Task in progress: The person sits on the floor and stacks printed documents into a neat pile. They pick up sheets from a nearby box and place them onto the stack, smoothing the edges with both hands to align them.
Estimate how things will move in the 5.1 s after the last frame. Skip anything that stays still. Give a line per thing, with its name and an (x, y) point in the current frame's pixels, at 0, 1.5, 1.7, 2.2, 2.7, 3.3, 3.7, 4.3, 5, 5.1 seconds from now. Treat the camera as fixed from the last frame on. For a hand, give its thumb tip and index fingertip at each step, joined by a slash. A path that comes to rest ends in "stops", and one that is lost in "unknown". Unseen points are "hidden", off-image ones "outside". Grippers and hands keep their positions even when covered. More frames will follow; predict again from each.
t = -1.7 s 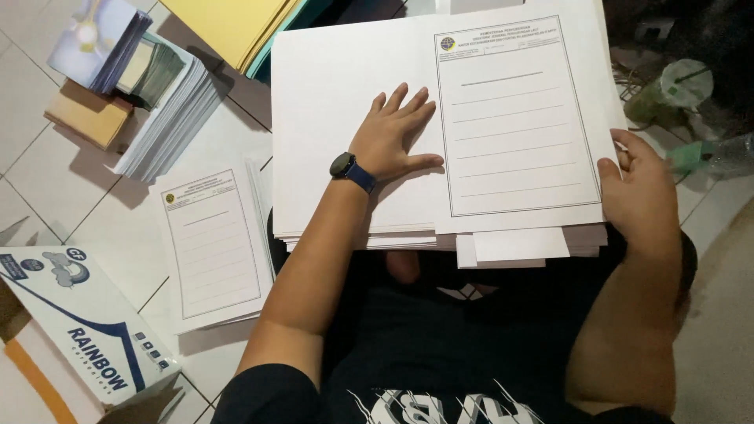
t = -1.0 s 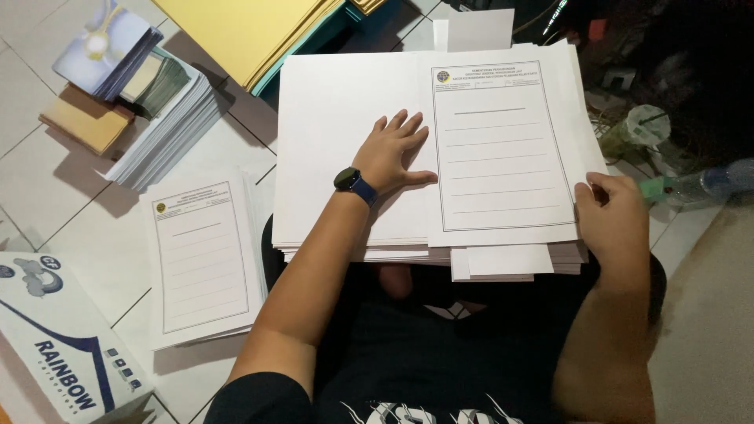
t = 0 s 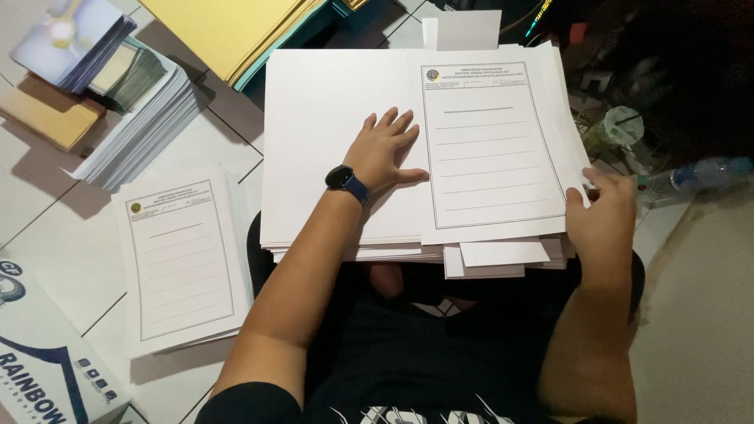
white printed folder with letterhead: (491, 145) (488, 146) (486, 146) (416, 147) (429, 154) (426, 150) stops
left hand: (426, 179)/(418, 132) (425, 180)/(417, 135) (422, 170)/(417, 135) (293, 142)/(287, 124) (430, 115)/(421, 87) (433, 116)/(429, 86) (433, 116)/(430, 87) (434, 115)/(430, 87) (517, 249)/(522, 248) (517, 246)/(519, 248)
right hand: (575, 188)/(586, 170) (569, 189)/(570, 173) (612, 176)/(565, 155) (408, 247)/(401, 215) (404, 253)/(399, 217) (492, 193)/(518, 165) (566, 208)/(579, 170) (604, 208)/(588, 172) (539, 194)/(540, 175) (544, 194)/(546, 182)

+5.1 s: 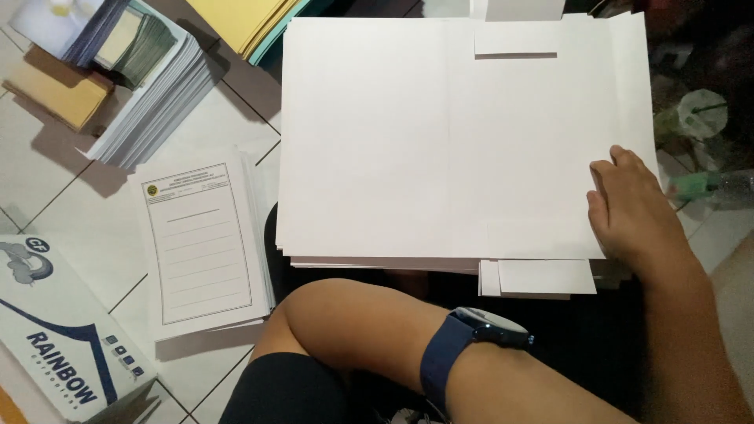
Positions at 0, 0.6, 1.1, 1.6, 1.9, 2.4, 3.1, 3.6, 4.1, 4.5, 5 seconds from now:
white printed folder with letterhead: (454, 137) (448, 139) (453, 146) (453, 140) (458, 136) (458, 135) (452, 141) (454, 142) (456, 137) (457, 139) (469, 146)
left hand: (573, 283)/(571, 281) (472, 94)/(465, 50) (471, 90)/(461, 48) (469, 92)/(460, 53) (469, 91)/(459, 50) (468, 90)/(459, 49) (465, 91)/(460, 55) (464, 84)/(461, 48) (463, 89)/(458, 53) (463, 89)/(455, 51) (456, 82)/(444, 43)
right hand: (594, 197)/(597, 182) (570, 168)/(591, 120) (563, 98)/(581, 49) (555, 252)/(543, 154) (532, 269)/(548, 214) (493, 243)/(499, 220) (468, 103)/(499, 61) (469, 65)/(481, 17) (489, 294)/(479, 225) (508, 146)/(527, 93) (462, 28)/outside

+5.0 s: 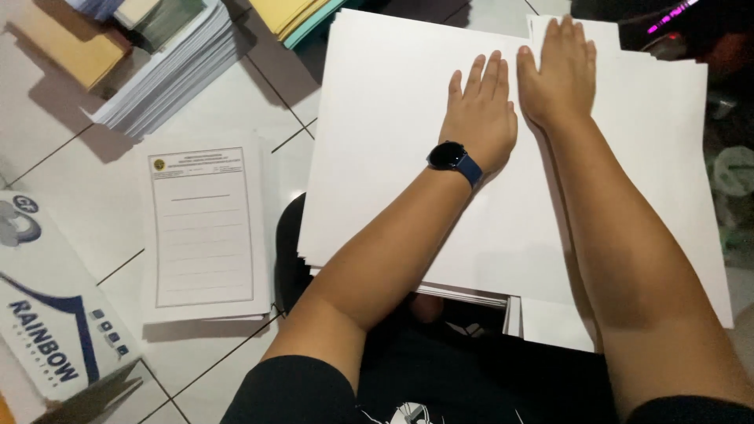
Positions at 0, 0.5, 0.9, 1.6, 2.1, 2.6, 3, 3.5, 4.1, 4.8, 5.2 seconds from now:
white printed folder with letterhead: (507, 171) (515, 167) (427, 171) stops
left hand: (509, 104)/(503, 61) (517, 138)/(518, 130) (233, 225)/(225, 206) (180, 258)/(152, 270) (163, 267)/(149, 273) (169, 269)/(155, 275) (159, 269)/(141, 279) (144, 271)/(139, 274) (149, 271)/(139, 270) (186, 263)/(185, 262) (200, 266)/(194, 262)
right hand: (526, 49)/(556, 19) (520, 153)/(553, 122) (304, 258)/(308, 207) (247, 319)/(232, 285) (245, 321)/(230, 285) (248, 303)/(243, 269) (253, 298)/(253, 274) (255, 290)/(261, 279) stops

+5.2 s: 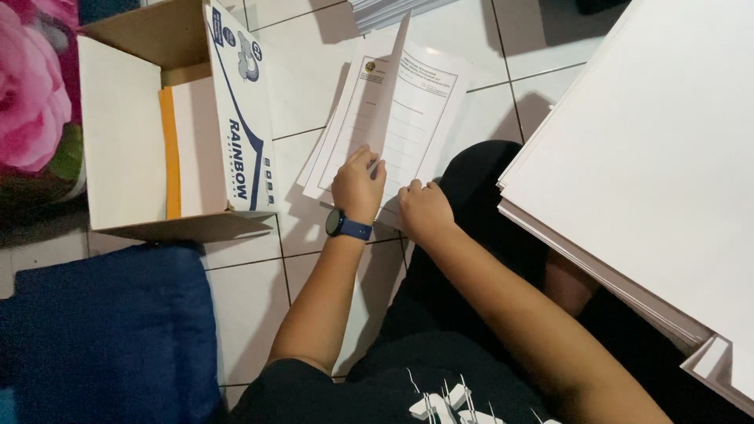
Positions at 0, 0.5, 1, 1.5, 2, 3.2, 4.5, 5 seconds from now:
white printed folder with letterhead: (390, 124) (383, 81) outside outside outside outside outside (748, 200)
left hand: (381, 164)/(377, 159) (296, 143)/(297, 133) outside outside (743, 265)/outside (730, 120)/(751, 108) outside outside
right hand: (403, 214)/(410, 202) (396, 198)/(417, 155) outside outside outside (719, 294)/(704, 252) outside outside

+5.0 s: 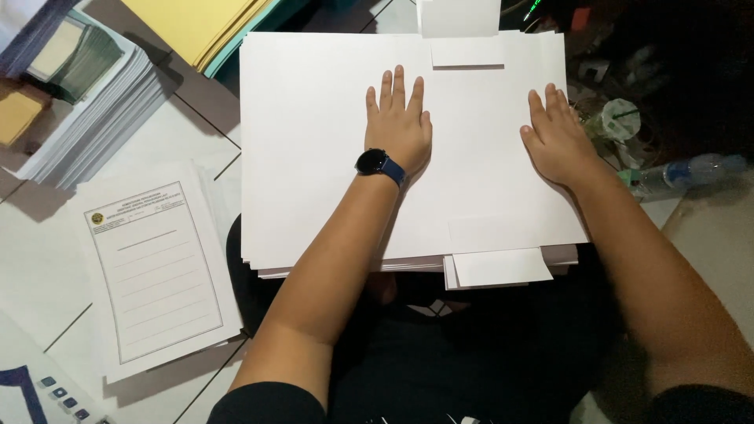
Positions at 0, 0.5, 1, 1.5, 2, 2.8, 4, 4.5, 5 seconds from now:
white printed folder with letterhead: (410, 146) (412, 145) (410, 151) (413, 144) (416, 145) (418, 149) (415, 146) (424, 147) (431, 144)
left hand: (425, 113)/(420, 79) (427, 114)/(417, 77) (424, 113)/(413, 75) (425, 111)/(415, 75) (425, 110)/(414, 75) (423, 113)/(412, 78) (432, 133)/(411, 96) (431, 61)/(410, 29) (446, 147)/(434, 108)
right hand: (527, 126)/(535, 92) (534, 165)/(547, 129) (519, 79)/(530, 49) (520, 211)/(520, 155) (466, 281)/(452, 198) (445, 63)/(457, 31) (474, 225)/(514, 189) (479, 223)/(519, 185) (479, 221)/(517, 187)

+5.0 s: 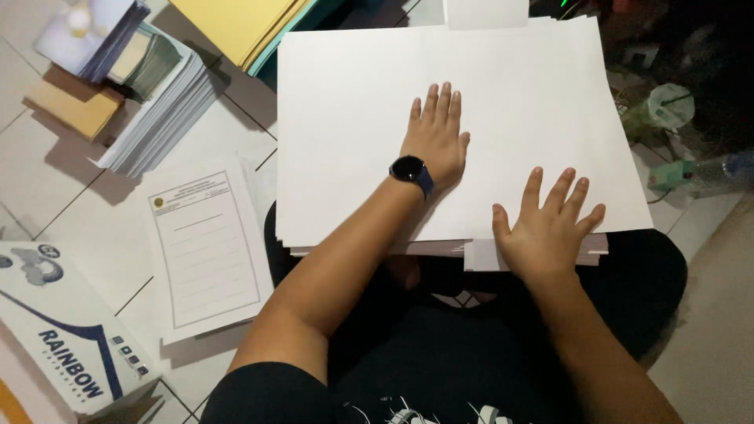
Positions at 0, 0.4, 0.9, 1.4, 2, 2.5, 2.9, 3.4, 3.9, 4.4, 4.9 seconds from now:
white printed folder with letterhead: (454, 132) (435, 135) (359, 137) stops
white printed folder with letterhead: (205, 251) (205, 251) (211, 241) (204, 241) (72, 212) (545, 102) (520, 131) (520, 130) (519, 129) (521, 115) (436, 134)
left hand: (468, 134)/(457, 96) (411, 227)/(409, 193) (194, 282)/(171, 285) (171, 290)/(154, 296) outside (420, 153)/(413, 117) (450, 163)/(436, 112) (446, 170)/(437, 113) (445, 173)/(435, 118) (429, 141)/(438, 117) (373, 104)/(400, 94)
right hand: (499, 206)/(540, 173) (406, 215)/(428, 170) (234, 318)/(228, 271) (253, 311)/(240, 279) (206, 280)/(214, 216) (630, 161)/(669, 105) (598, 171)/(607, 131) (593, 169)/(613, 133) (589, 169)/(600, 144) (632, 125)/(571, 93) (414, 211)/(423, 179)

